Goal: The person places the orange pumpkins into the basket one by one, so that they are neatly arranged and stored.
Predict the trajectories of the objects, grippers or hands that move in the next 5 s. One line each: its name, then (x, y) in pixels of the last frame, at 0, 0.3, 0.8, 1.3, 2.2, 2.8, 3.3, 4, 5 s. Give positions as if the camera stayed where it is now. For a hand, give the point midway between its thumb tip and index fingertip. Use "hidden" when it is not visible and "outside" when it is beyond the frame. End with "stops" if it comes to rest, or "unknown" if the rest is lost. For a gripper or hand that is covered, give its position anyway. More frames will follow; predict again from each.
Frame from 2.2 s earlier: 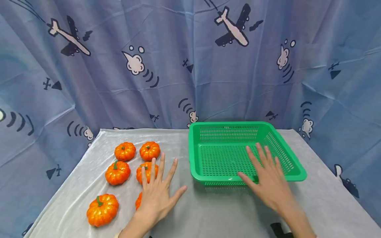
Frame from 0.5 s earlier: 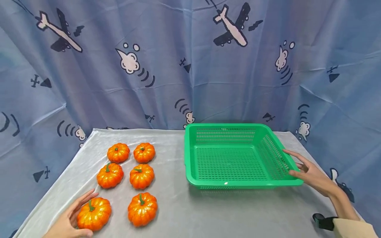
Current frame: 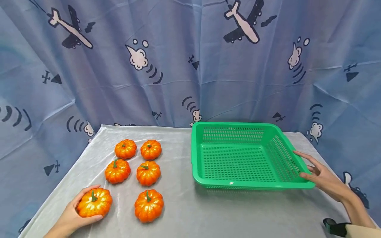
orange pumpkin: (94, 204) (89, 192) (112, 153) (171, 126) (251, 96) (265, 128) (267, 142) (264, 149) (260, 148)
left hand: (108, 198) (105, 186) (127, 150) (181, 123) (259, 94) (274, 127) (274, 139) (273, 143) (248, 139)

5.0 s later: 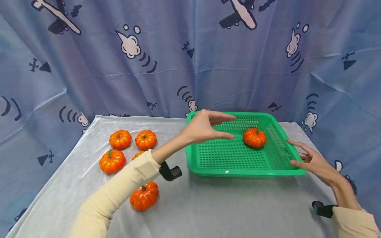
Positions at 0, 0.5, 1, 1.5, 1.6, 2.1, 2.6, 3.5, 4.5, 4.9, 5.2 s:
orange pumpkin: (144, 196) (144, 196) (144, 196) (144, 196) (144, 196) (147, 195) (148, 161) (224, 122) (267, 149) (266, 162) (266, 163)
left hand: (240, 129) (168, 158) (131, 179) (140, 191) (142, 192) (153, 193) (159, 160) (235, 118) (277, 147) (275, 163) (275, 164)

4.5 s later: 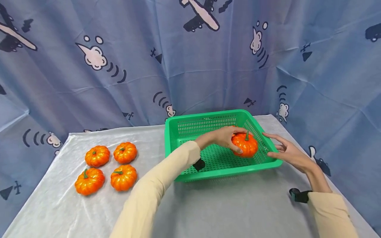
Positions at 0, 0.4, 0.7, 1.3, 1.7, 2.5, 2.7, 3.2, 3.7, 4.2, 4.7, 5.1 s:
orange pumpkin: (245, 145) (245, 157) stops
orange pumpkin: (124, 178) (124, 178) (124, 178) (124, 178) (124, 178) (124, 178) (124, 178) (122, 174) (119, 166) (131, 130) (172, 110) (188, 92)
left hand: (253, 142) (254, 157) (254, 158) (251, 135) (189, 143) (111, 175) (118, 170) (134, 169) (132, 161) (145, 127) (185, 107) (198, 88)

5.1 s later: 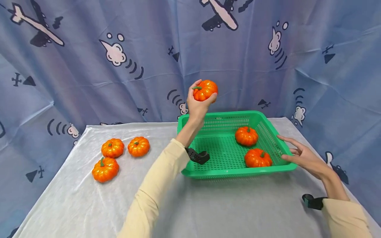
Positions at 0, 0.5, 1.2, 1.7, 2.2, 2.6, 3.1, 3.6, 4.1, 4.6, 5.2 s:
orange pumpkin: (205, 91) (220, 107) (224, 125) (227, 132) (223, 137) stops
orange pumpkin: (105, 170) (105, 170) (105, 170) (105, 170) (105, 170) (105, 170) (105, 170) (105, 170) (105, 170) (106, 166) (104, 157)
left hand: (215, 88) (229, 103) (233, 123) (236, 130) (238, 128) (247, 112) (200, 127) (147, 142) (103, 163) (110, 163) (118, 153)

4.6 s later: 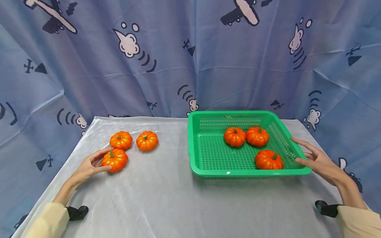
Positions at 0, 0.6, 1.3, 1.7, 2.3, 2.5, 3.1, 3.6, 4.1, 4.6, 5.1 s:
orange pumpkin: (115, 161) (114, 151) (147, 128) (183, 125) (221, 147) (228, 151) (239, 162) (244, 162) stops
left hand: (119, 158) (127, 148) (160, 125) (195, 122) (232, 145) (239, 150) (248, 161) (252, 158) (240, 153) (220, 163) (176, 163)

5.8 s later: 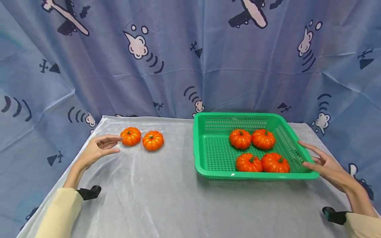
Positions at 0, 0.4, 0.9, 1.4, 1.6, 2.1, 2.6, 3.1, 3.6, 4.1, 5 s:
orange pumpkin: (130, 137) (130, 137) (131, 137) (127, 127) (127, 117) (152, 112) (184, 111) (209, 111) (220, 124) (218, 137) (218, 138)
left hand: (127, 144) (128, 134) (138, 135) (138, 124) (138, 115) (163, 110) (194, 108) (218, 108) (230, 122) (229, 137) (198, 114)

